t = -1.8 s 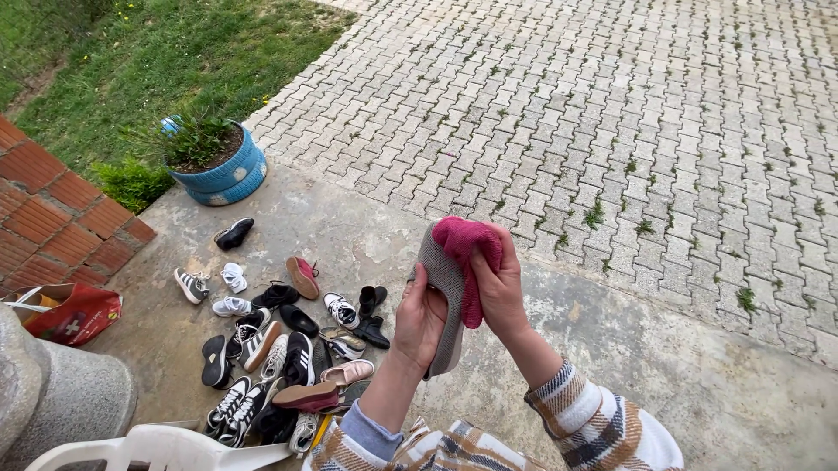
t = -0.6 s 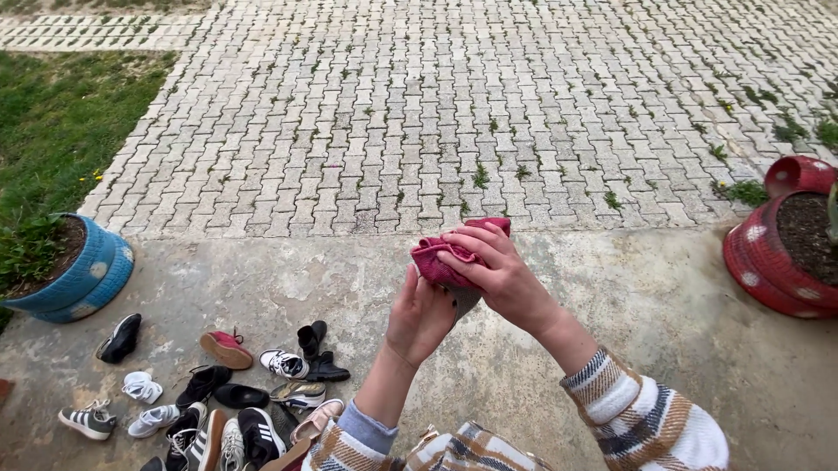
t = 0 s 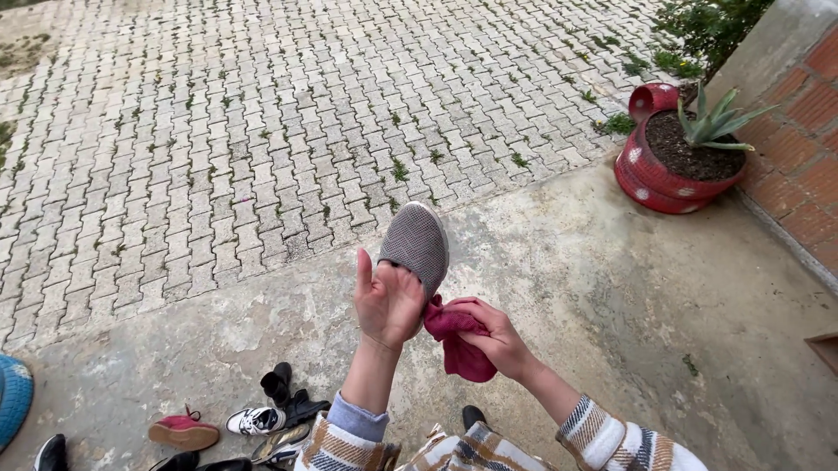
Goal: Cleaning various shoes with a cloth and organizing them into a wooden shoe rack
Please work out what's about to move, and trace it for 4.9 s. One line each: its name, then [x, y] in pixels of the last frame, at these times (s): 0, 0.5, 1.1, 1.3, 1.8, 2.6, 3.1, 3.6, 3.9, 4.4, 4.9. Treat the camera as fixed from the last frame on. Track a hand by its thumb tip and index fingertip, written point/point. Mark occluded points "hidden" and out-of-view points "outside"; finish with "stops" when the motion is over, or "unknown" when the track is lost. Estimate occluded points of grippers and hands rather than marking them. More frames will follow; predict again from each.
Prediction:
gray slip-on shoe: [415, 251] [534, 287] [727, 371] [815, 401] outside outside outside outside outside outside outside
dark pink cloth: [461, 340] [586, 345] [799, 450] outside outside outside outside outside outside outside outside
left hand: [355, 240]/[380, 270] [491, 259]/[520, 263] [725, 352]/[708, 365] [812, 393]/[790, 404] outside outside outside outside outside outside outside
right hand: [458, 329]/[444, 310] [572, 307]/[569, 290] [769, 394]/[756, 382] outside/[824, 431] outside outside outside outside outside outside outside

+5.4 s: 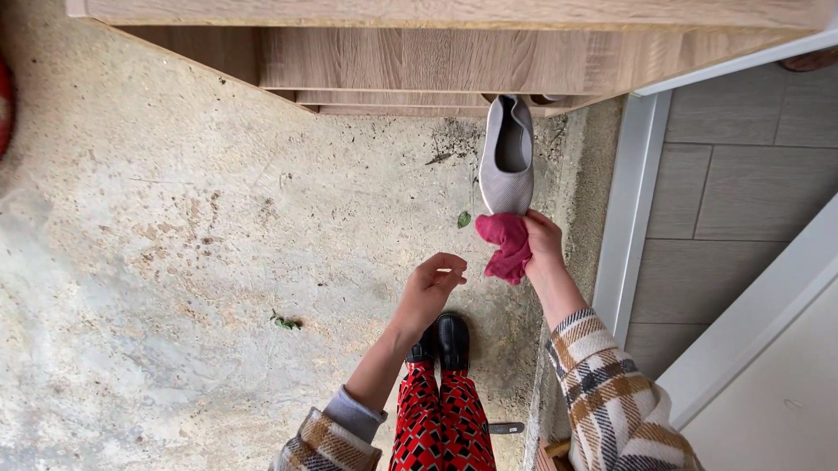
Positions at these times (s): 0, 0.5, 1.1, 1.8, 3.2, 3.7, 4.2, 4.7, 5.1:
gray slip-on shoe: [507, 157] [500, 123] [524, 111] [514, 121] [514, 121] [514, 121] [514, 121] [514, 121] hidden
dark pink cloth: [505, 245] [496, 181] [509, 139] [506, 156] outside hidden hidden hidden outside
left hand: [460, 274]/[466, 266] [458, 256]/[464, 251] [451, 254]/[458, 248] [454, 259]/[460, 255] outside unknown
right hand: [515, 219]/[516, 212] [507, 155]/[511, 144] [521, 111]/[529, 108] [524, 125]/[523, 123] outside/[495, 422] unknown

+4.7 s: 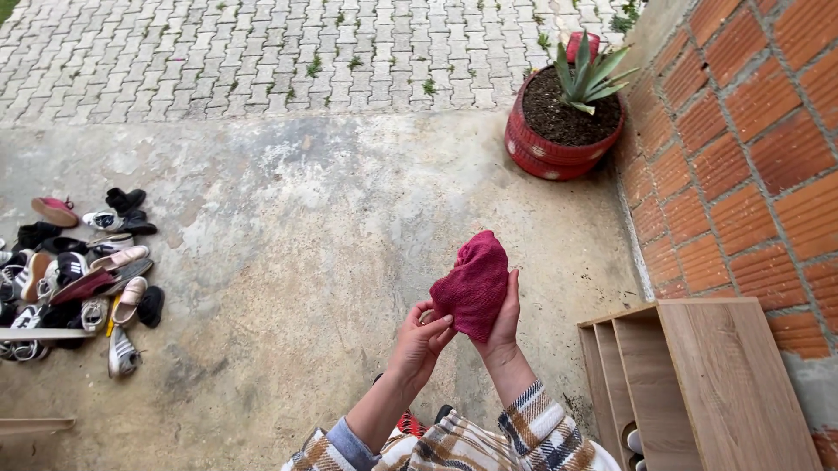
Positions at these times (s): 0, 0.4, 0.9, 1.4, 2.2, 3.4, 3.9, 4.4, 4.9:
dark pink cloth: [473, 287] [393, 264] [278, 251] [210, 256] [149, 179] [74, 161] [8, 149] [1, 142] outside
left hand: [451, 320]/[437, 305] [349, 300]/[343, 292] [240, 301]/[237, 294] [167, 319]/[168, 313] [103, 255]/[110, 245] [19, 232]/[25, 225] outside outside outside
right hand: [515, 269]/[471, 255] [427, 238]/[389, 236] [299, 211]/[270, 222] [220, 215]/[195, 229] [146, 144]/[134, 157] [71, 134]/[60, 145] [9, 123]/outside [3, 117]/outside [4, 103]/outside

